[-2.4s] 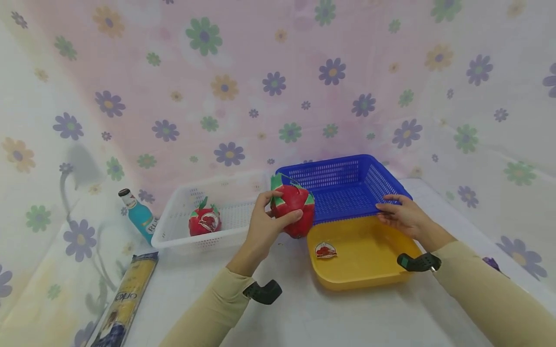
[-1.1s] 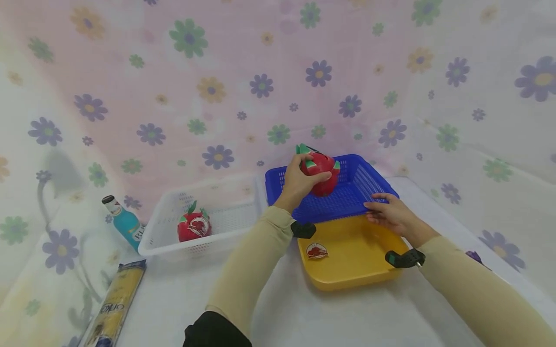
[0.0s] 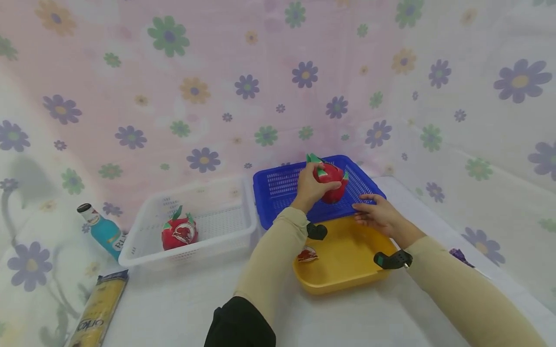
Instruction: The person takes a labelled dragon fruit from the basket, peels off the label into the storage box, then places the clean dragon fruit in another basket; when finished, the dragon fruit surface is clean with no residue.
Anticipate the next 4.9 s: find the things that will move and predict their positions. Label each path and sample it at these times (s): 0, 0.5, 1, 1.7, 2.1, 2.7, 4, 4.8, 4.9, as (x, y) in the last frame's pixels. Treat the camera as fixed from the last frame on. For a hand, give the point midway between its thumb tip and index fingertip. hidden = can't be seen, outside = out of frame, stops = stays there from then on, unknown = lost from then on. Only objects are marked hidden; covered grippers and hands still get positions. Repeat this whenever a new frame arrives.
red dragon fruit: (330, 182) (334, 186) (340, 188) (340, 194) stops
left hand: (336, 175) (340, 177) (347, 180) (345, 176) (337, 186) (305, 229) (172, 272) (142, 252) (140, 251)
right hand: (363, 201) (363, 201) (363, 202) (363, 202) (363, 201) (360, 200) (284, 229) (252, 224) (249, 224)

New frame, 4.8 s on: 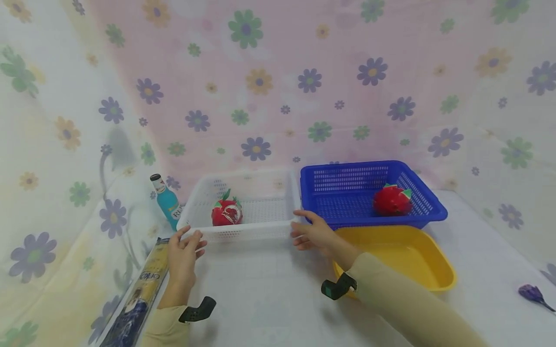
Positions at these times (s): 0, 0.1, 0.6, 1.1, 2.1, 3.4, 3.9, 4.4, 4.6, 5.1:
left hand: (196, 228) (195, 227) (197, 223) (203, 208) (218, 199) (235, 207) (237, 209) (239, 209) stops

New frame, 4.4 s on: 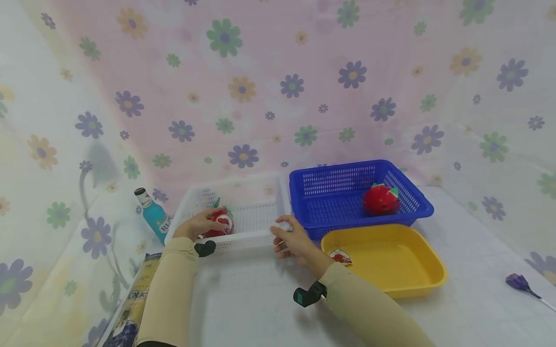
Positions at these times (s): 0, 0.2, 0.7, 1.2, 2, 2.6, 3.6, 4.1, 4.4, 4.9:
red dragon fruit: (218, 222) (218, 222) (219, 222) (221, 222) (220, 220) (215, 215) (218, 221) (224, 238) (231, 253) (249, 280)
round red and white label sticker: (223, 222) (223, 222) (224, 222) (226, 219) (223, 214) (217, 207) (217, 219) (222, 239) (229, 256) (247, 285)
left hand: (228, 218) (230, 217) (231, 218) (231, 216) (226, 209) (220, 204) (218, 211) (222, 231) (228, 246) (245, 272)

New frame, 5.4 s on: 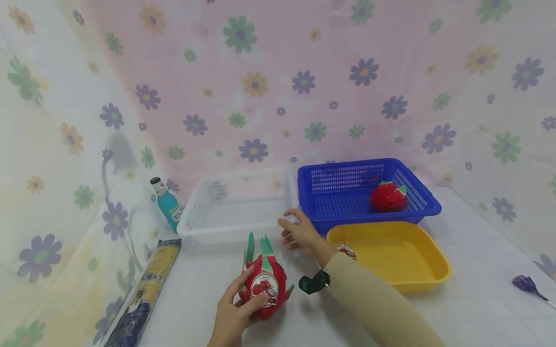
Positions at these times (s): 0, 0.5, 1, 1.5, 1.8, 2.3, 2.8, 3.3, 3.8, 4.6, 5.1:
red dragon fruit: (264, 286) (269, 284) (275, 280) stops
round red and white label sticker: (264, 288) (270, 285) (277, 280) (282, 279) (284, 275) (284, 275) (284, 275) (284, 277) (284, 278) stops
left hand: (264, 277) (270, 275) (277, 270) (279, 268) (273, 267) (275, 264) (278, 267) (279, 269) stops
right hand: (286, 217) (286, 217) (286, 218) (289, 213) (287, 224) (282, 258) (286, 264) (290, 270) (293, 273) stops

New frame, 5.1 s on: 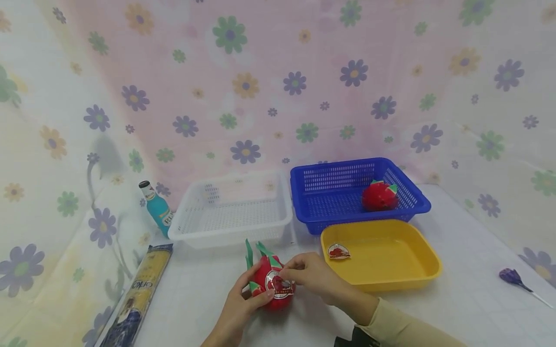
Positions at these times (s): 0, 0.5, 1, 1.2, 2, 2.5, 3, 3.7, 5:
round red and white label sticker: (279, 283) (279, 285) (278, 287) (278, 286) (293, 275) (349, 246) (368, 250) (362, 252) (362, 251)
right hand: (285, 277) (286, 278) (284, 280) (285, 279) (303, 263) (359, 238) (377, 243) (372, 246) (371, 258)

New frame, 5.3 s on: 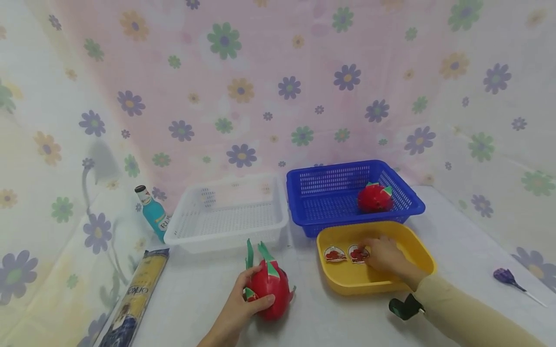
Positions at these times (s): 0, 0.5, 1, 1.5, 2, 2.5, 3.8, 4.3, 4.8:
right hand: (370, 260) (368, 260) (370, 252) (396, 220) (411, 208) (408, 205) (400, 205) stops

